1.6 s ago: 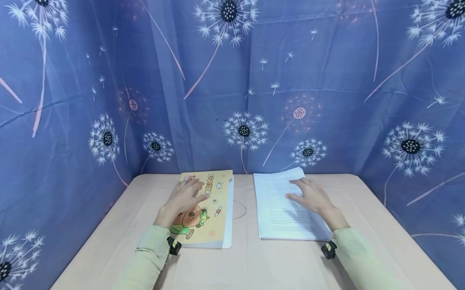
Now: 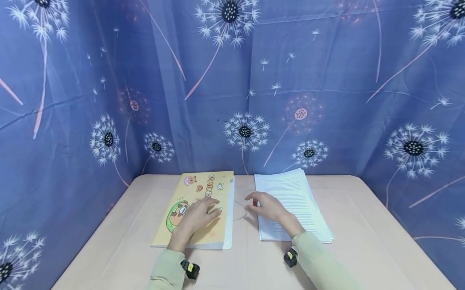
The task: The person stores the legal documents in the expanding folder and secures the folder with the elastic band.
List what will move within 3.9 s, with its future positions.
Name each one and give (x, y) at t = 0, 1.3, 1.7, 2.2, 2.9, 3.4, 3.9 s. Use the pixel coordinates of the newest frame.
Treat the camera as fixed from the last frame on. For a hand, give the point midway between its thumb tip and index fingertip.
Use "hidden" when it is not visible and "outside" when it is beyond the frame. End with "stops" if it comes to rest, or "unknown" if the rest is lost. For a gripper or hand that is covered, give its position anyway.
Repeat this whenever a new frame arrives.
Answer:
left hand: (222, 207) (227, 207) (228, 205) (230, 205) (232, 209) (233, 211) (232, 213)
right hand: (248, 203) (233, 209) (233, 209) (233, 210) stops

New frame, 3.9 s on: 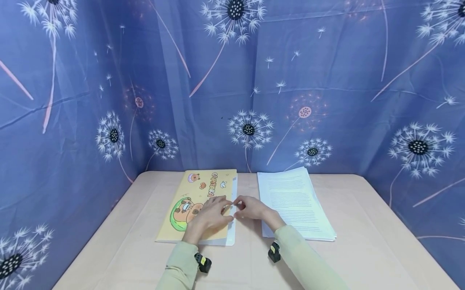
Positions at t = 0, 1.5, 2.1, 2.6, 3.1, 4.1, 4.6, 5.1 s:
left hand: (235, 210) (224, 192) (213, 181) (202, 176) (189, 172) (194, 173) stops
right hand: (236, 210) (235, 210) (236, 210) (236, 211) (236, 210) (236, 210) (236, 209) (246, 203)

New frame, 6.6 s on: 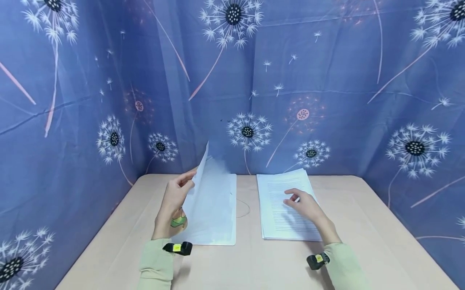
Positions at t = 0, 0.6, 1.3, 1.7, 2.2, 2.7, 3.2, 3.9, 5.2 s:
white printed document: (291, 204) (291, 204) (291, 204) (291, 204) (292, 204) (294, 204) (295, 203) (296, 197) (292, 180)
right hand: (287, 196) (301, 198) (313, 200) (317, 202) (319, 205) (324, 203) (325, 199) (327, 193) (324, 181)

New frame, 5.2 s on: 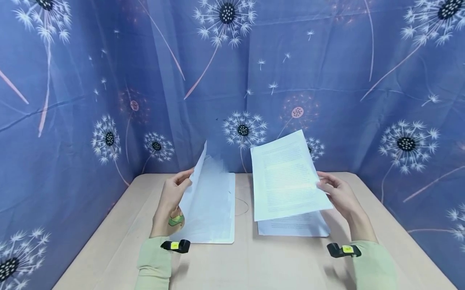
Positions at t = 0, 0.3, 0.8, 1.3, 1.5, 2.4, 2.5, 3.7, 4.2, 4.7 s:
white printed document: (287, 177) (283, 177) (273, 172) (263, 162) (257, 160) (234, 167) (231, 169) (216, 178) (212, 181) (208, 183)
right hand: (319, 178) (314, 176) (306, 170) (296, 164) (291, 161) (267, 164) (264, 165) (243, 172) (237, 177) (231, 179)

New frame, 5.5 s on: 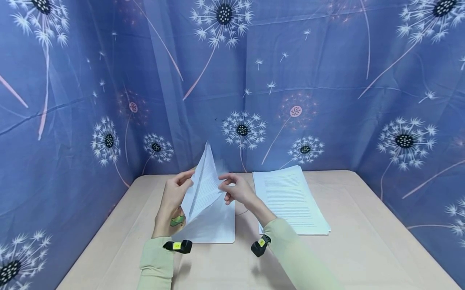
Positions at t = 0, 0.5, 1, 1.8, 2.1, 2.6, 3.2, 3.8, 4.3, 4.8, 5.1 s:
right hand: (221, 182) (213, 184) (210, 186) (228, 189) (237, 190) (259, 188) (279, 189) (295, 192) (304, 192) (314, 195) (316, 198)

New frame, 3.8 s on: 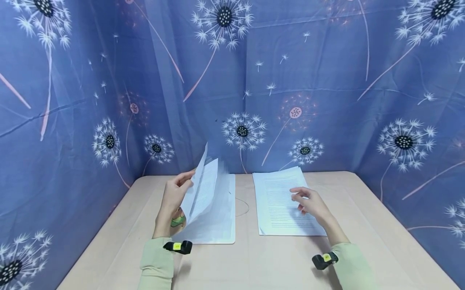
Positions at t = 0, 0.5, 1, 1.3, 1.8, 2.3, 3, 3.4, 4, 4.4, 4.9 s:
right hand: (294, 193) (304, 192) (314, 196) (316, 199) (316, 203) (318, 203) (323, 206) (323, 204) (320, 205) (320, 204) (320, 197)

